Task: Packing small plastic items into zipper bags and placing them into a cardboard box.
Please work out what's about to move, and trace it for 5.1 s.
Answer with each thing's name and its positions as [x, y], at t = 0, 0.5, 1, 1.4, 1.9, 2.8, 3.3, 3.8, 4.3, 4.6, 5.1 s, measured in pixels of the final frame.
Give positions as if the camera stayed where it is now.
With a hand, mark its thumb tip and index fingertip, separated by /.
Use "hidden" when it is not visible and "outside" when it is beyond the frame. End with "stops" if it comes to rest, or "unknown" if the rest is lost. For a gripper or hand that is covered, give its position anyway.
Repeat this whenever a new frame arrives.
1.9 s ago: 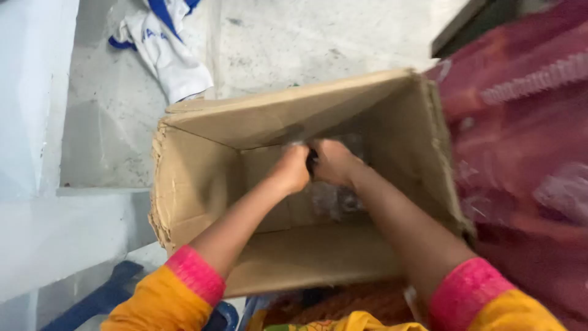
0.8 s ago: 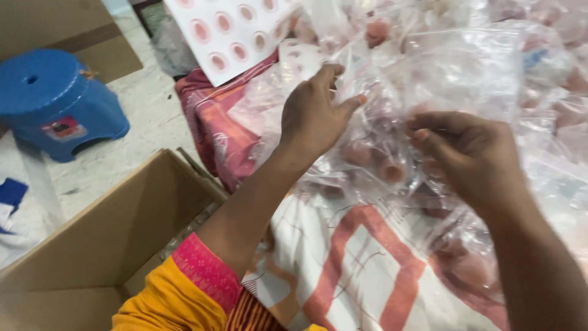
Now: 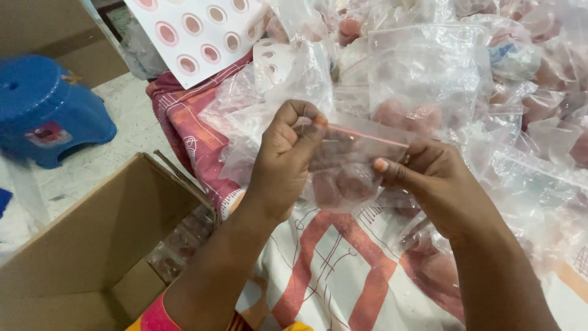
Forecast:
small zipper bag of pink items with red seal: [354, 167] [336, 190] [338, 192] [337, 195] [342, 186] [348, 191] [339, 184] [339, 180] [340, 176] [339, 176] [334, 179]
left hand: [321, 122]/[321, 118] [323, 161]/[323, 157] [335, 178]/[333, 154] [333, 174]/[333, 168] [340, 157]/[343, 164] [341, 170]/[337, 167] [320, 151]/[325, 152] [306, 146]/[285, 129] [316, 152]/[312, 136] [312, 150]/[308, 134] [307, 145]/[290, 128]
right hand: [378, 165]/[374, 146] [364, 183]/[360, 178] [360, 183]/[365, 186] [354, 187]/[362, 180] [364, 173]/[372, 174] [371, 176]/[370, 176] [372, 162]/[370, 165] [375, 156]/[376, 150] [367, 163]/[367, 141] [369, 162]/[369, 139] [363, 166]/[378, 135]

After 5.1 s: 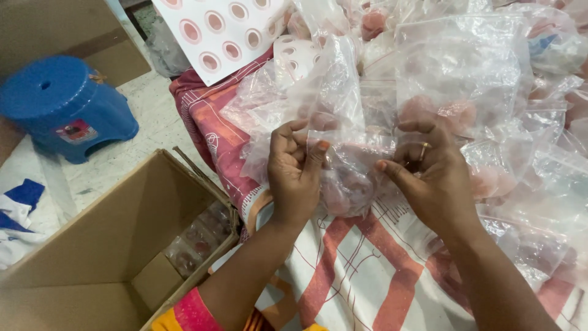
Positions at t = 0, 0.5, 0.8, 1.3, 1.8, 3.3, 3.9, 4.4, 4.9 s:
small zipper bag of pink items with red seal: [352, 177] [344, 170] [349, 178] [345, 185] [340, 187] [204, 247] [241, 267] [225, 267] hidden
left hand: [325, 142]/[307, 123] [312, 135]/[316, 129] [324, 162]/[326, 140] [322, 171]/[322, 156] [322, 166]/[307, 166] [204, 238]/[208, 239] [230, 264]/[227, 261] [219, 246]/[211, 242] [277, 194]/[275, 163]
right hand: [383, 164]/[399, 132] [370, 176]/[368, 147] [380, 166]/[373, 147] [379, 171]/[366, 153] [368, 175]/[378, 174] [153, 215]/[155, 194] [203, 230]/[198, 212] [187, 220]/[184, 201] [308, 166]/[300, 145]

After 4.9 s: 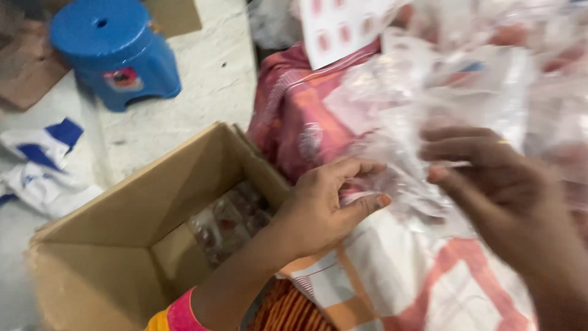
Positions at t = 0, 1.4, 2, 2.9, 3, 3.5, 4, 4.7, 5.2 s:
clear zipper bag of pink round items: [395, 156] [471, 212] [494, 214] [465, 205] [472, 200] [505, 218] [467, 199] [471, 217] [465, 204]
left hand: [387, 203]/[382, 168] [443, 197]/[442, 163] [456, 171]/[444, 171] [418, 177]/[419, 173] [413, 168]/[414, 174] [445, 205]/[424, 190] [393, 174]/[391, 177] [398, 202]/[398, 187] [378, 161]/[381, 157]
right hand: [434, 182]/[425, 157] [500, 199]/[496, 176] [528, 186]/[520, 180] [506, 195]/[502, 198] [507, 190]/[508, 197] [478, 216]/[461, 201] [485, 188]/[490, 175] [470, 218]/[464, 204] [476, 194]/[462, 205]

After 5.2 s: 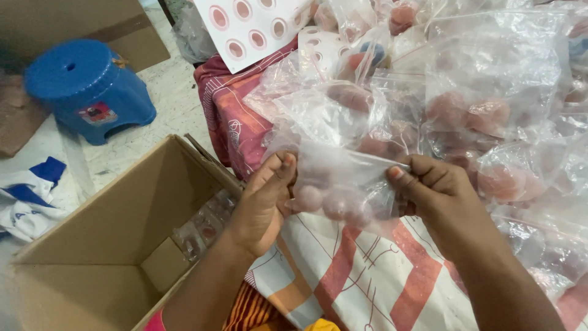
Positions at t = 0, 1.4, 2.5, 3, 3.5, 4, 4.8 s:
clear zipper bag of pink round items: [342, 187] [184, 233] [164, 253] stops
clear zipper bag of reddish items: [329, 112] [329, 112] [329, 112] [329, 112] [337, 101] [374, 111] [459, 156]
large clear plastic bag of pink items: hidden hidden hidden hidden [330, 159] [334, 151] [343, 134]
left hand: [289, 161]/[302, 156] [204, 233]/[200, 230] [207, 261]/[201, 246] [249, 185]/[245, 149] [315, 95]/[297, 89] [318, 85]/[333, 66] [332, 128]/[331, 128]
right hand: [391, 175]/[383, 187] [177, 205]/[187, 190] [188, 210]/[183, 187] [250, 175]/[241, 147] [442, 143]/[439, 128] [434, 132]/[440, 100] [496, 155]/[488, 144]

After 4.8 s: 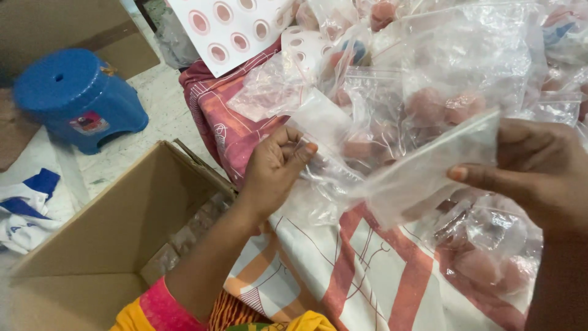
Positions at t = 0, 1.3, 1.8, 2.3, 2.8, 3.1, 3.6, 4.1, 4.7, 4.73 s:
clear zipper bag of reddish items: [427, 170] [422, 159] [391, 160] [352, 180] [349, 194] [349, 182] [338, 171] [336, 187] [306, 171] [300, 171]
large clear plastic bag of pink items: [322, 156] [309, 121] stops
crumpled empty clear zipper bag: [276, 81] [272, 50] [266, 45] stops
left hand: [314, 147]/[314, 146] [269, 74]/[266, 49] [349, 185]/[352, 175] [318, 169]/[322, 163] [305, 161]/[309, 164] [317, 194]/[288, 148] [295, 178]/[294, 162] [305, 196]/[301, 179] [264, 184]/[298, 165] [262, 184]/[290, 162]
right hand: [460, 169]/[454, 158] [449, 149]/[448, 136] [426, 143]/[420, 136] [394, 171]/[383, 167] [404, 161]/[394, 157] [392, 181]/[384, 155] [393, 176]/[385, 165] [393, 191]/[387, 174] [364, 169]/[358, 164] [357, 172]/[351, 168]

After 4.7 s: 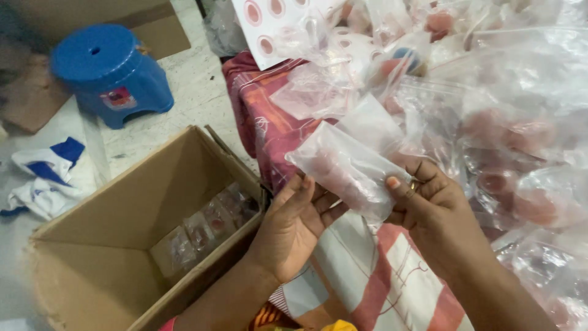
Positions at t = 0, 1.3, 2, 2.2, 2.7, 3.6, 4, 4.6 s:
clear zipper bag of reddish items: [349, 171] [220, 281] [163, 254] hidden hidden hidden hidden hidden
large clear plastic bag of pink items: [369, 124] hidden hidden hidden [374, 141] [408, 145] [429, 157] [411, 146]
left hand: [304, 180]/[328, 161] [231, 249]/[229, 248] [212, 200]/[221, 187] [252, 197]/[258, 173] [359, 134]/[347, 130] [321, 125]/[328, 109] [334, 165]/[346, 161] [340, 174]/[319, 83]
right hand: [394, 180]/[387, 175] [198, 222]/[200, 208] [205, 210]/[197, 187] [297, 184]/[289, 162] [435, 181]/[431, 168] [459, 175]/[441, 168] [505, 196]/[477, 205] [475, 169]/[464, 166]

